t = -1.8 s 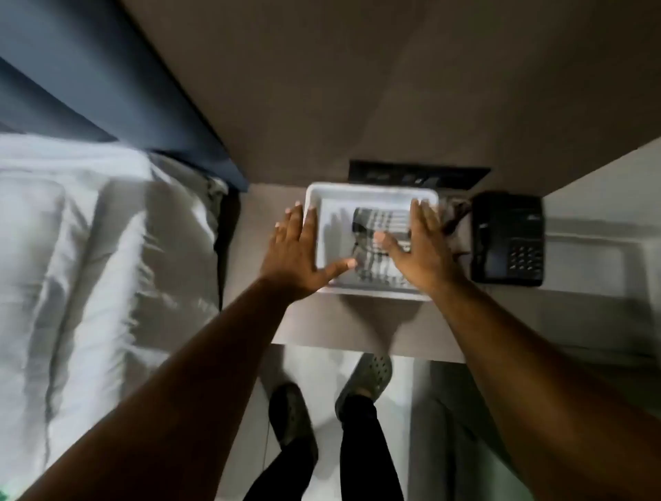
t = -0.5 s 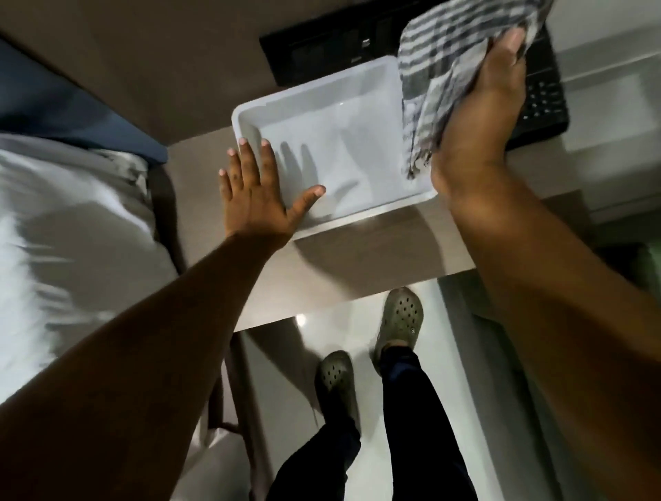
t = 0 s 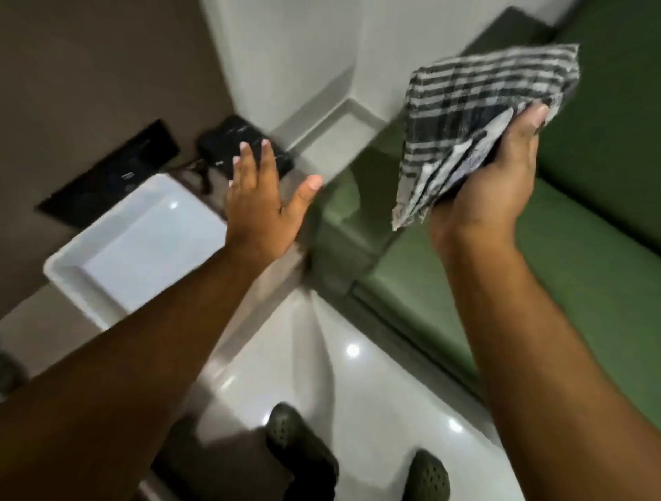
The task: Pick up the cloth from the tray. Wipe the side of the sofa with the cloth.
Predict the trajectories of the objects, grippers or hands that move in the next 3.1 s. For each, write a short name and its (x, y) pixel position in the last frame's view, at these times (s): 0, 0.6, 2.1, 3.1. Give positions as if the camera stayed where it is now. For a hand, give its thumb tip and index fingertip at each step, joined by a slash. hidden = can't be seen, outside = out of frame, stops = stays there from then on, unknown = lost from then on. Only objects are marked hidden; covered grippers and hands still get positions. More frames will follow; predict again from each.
black and white checkered cloth: (470, 116) outside outside outside
left hand: (313, 178)/(262, 144) outside outside outside
right hand: (519, 119)/(494, 98) outside outside outside

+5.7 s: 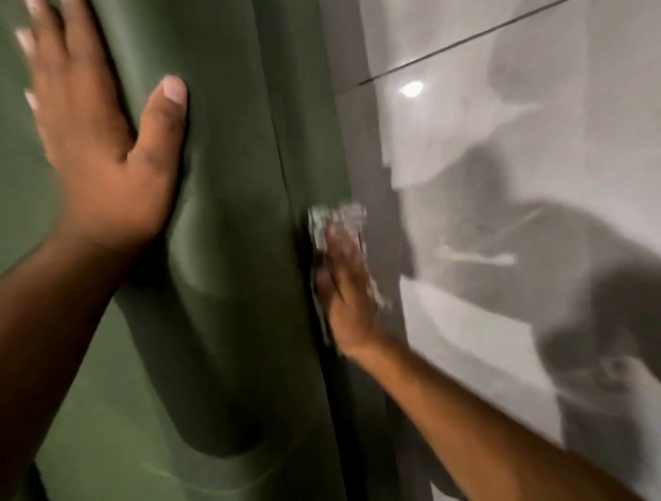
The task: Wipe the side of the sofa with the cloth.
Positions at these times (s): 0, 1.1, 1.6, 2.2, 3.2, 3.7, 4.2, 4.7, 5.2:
black and white checkered cloth: (339, 238) (375, 334) (359, 321) (341, 241) (312, 36) (301, 63) (348, 261) hidden hidden
left hand: (160, 87)/(89, 29) (246, 257)/(162, 184) (240, 273)/(147, 203) (242, 278)/(141, 196) (179, 76)/outside (191, 76)/outside (179, 64)/outside outside unknown
right hand: (325, 256)/(337, 220) (355, 355)/(365, 315) (342, 348)/(356, 309) (316, 271)/(336, 227) (291, 41)/(302, 15) (269, 75)/(276, 34) (341, 267)/(336, 254) unknown

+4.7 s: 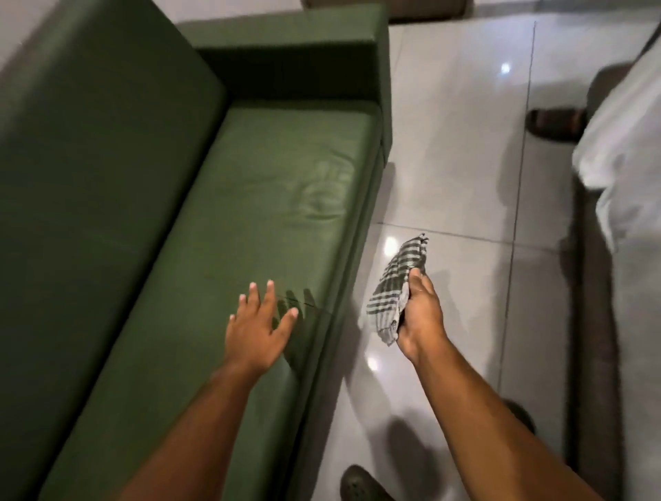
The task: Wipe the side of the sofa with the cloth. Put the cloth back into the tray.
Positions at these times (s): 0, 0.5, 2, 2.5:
black and white checkered cloth: (398, 287) outside outside outside
left hand: (293, 310)/(268, 281) outside outside outside
right hand: (410, 275)/(399, 264) outside outside outside

